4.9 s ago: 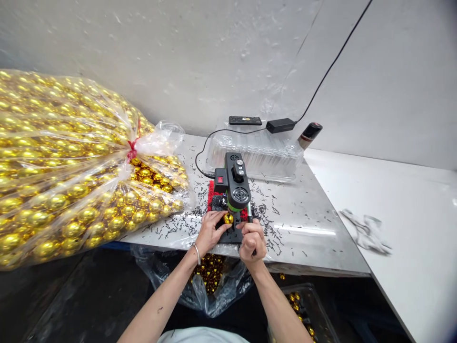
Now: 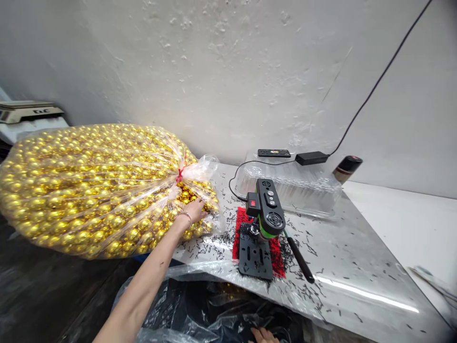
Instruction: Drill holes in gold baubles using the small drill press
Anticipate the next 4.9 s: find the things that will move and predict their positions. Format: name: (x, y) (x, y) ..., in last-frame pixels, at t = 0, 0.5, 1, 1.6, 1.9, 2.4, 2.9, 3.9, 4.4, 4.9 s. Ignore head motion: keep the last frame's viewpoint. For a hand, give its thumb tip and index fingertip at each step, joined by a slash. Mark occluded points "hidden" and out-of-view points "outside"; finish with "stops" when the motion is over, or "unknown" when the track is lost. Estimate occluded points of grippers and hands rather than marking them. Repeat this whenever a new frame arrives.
black drill press lever handle: (302, 262) (302, 262) (302, 262) (302, 262) (302, 262) (302, 262) (302, 262) (285, 282) (303, 273) (302, 271)
gold bauble: hidden hidden (204, 215) (250, 274) (253, 274) (251, 247) (256, 249) (257, 248) (254, 249) (232, 301)
gold bauble: hidden hidden (195, 226) (237, 290) (239, 293) hidden hidden hidden hidden (214, 320)
left hand: (205, 211)/(204, 206) (215, 214)/(216, 208) (204, 211)/(208, 209) (255, 272)/(259, 266) (255, 276)/(256, 263) (256, 252)/(251, 242) (259, 253)/(256, 242) (259, 254)/(257, 242) (257, 255)/(255, 244) (224, 304)/(224, 305)

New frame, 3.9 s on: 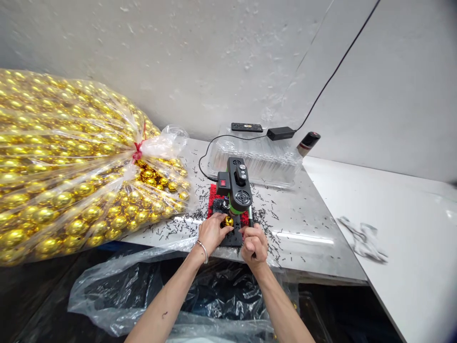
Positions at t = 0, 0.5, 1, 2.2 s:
black drill press lever handle: (253, 248) (268, 238) (268, 236) (265, 242)
gold bauble: (228, 221) (226, 221) (202, 269) (202, 269)
gold bauble: hidden hidden (189, 289) (227, 222)
left hand: (231, 226)/(229, 216) (229, 228)/(227, 218) (199, 274)/(199, 275) (232, 227)/(230, 217)
right hand: (249, 245)/(241, 247) (262, 225)/(251, 232) (258, 222)/(250, 232) (256, 226)/(249, 234)

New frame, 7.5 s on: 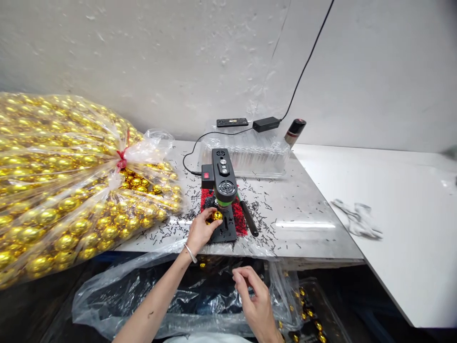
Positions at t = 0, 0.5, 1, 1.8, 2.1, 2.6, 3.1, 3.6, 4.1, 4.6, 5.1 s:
black drill press lever handle: (250, 220) (250, 220) (244, 240) (237, 239) (254, 225) (249, 233) (249, 234) (249, 236) (243, 241) (248, 240) (248, 233)
gold bauble: (217, 216) (221, 218) (224, 219) (224, 218) (219, 223) (203, 264) stops
gold bauble: hidden hidden hidden hidden hidden (202, 280) (208, 225) (219, 218) (224, 220) (224, 219) (215, 281)
left hand: (221, 220)/(218, 210) (225, 223)/(222, 213) (224, 224)/(223, 213) (224, 223)/(222, 212) (223, 233)/(219, 221) (203, 271)/(208, 267) (209, 222)/(209, 219) (221, 221)/(220, 212) (225, 223)/(222, 213) (226, 222)/(223, 212) (219, 285)/(217, 264)
right hand: (238, 276)/(232, 279) (258, 248)/(259, 233) (236, 231)/(230, 236) (234, 235)/(230, 241) (242, 213)/(238, 228) (241, 218)/(236, 233) (241, 219)/(235, 233) (240, 221)/(234, 235) (238, 234)/(232, 240) (242, 227)/(237, 239) (241, 220)/(238, 236)

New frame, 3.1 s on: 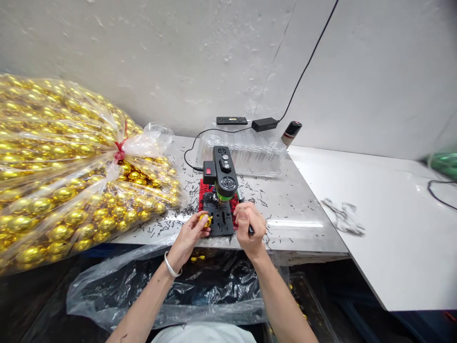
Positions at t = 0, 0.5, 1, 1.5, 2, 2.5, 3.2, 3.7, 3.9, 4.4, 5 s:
black drill press lever handle: (249, 226) (249, 229) (243, 234) (249, 233) (250, 226) (250, 225) (250, 227) (249, 229) (249, 229) (245, 234) (238, 231)
gold bauble: (206, 220) (216, 213) (220, 215) (221, 214) (210, 273) (205, 258) stops
gold bauble: hidden hidden hidden hidden hidden hidden (195, 212) (217, 212) (216, 214) (220, 215) (220, 213)
left hand: (209, 216)/(208, 213) (220, 216)/(218, 208) (223, 218)/(220, 208) (224, 217)/(221, 207) (216, 276)/(215, 257) (172, 174)/(168, 168) (195, 210)/(193, 205) (219, 215)/(216, 207) (219, 216)/(216, 207) (223, 218)/(220, 209) (222, 218)/(220, 208)
right hand: (242, 212)/(236, 225) (241, 214)/(236, 227) (238, 226)/(231, 233) (242, 219)/(237, 231) (242, 213)/(239, 228) (241, 213)/(238, 228) (243, 213)/(239, 229) (242, 214)/(237, 228) (242, 214)/(237, 228) (239, 222)/(233, 231) (235, 228)/(229, 233)

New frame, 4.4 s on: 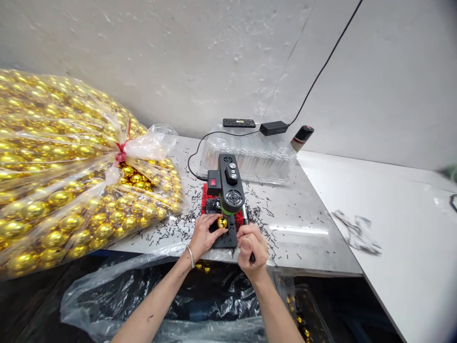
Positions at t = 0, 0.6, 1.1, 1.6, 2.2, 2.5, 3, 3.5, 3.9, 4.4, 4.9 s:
black drill press lever handle: (251, 252) (242, 246) (262, 239) (258, 245) (257, 246) (257, 246) (264, 240) (247, 250) (245, 249) (258, 245) (256, 245)
gold bauble: (222, 222) (223, 220) (217, 238) (201, 276) stops
gold bauble: hidden hidden hidden hidden (177, 210) (202, 222) (220, 223) (222, 222) (223, 222) (207, 274) (198, 294)
left hand: (225, 227)/(223, 217) (225, 227)/(222, 216) (219, 248)/(218, 232) (175, 197)/(177, 196) (178, 203)/(182, 202) (204, 220)/(202, 218) (221, 227)/(220, 216) (226, 228)/(223, 217) (226, 228)/(223, 217) (213, 271)/(213, 251) unknown
right hand: (245, 240)/(238, 249) (239, 244)/(232, 247) (254, 220)/(248, 240) (251, 226)/(245, 245) (250, 228)/(244, 246) (251, 228)/(243, 245) (253, 220)/(248, 239) (243, 244)/(235, 248) (242, 243)/(234, 248) (252, 225)/(245, 242) (249, 228)/(243, 245)

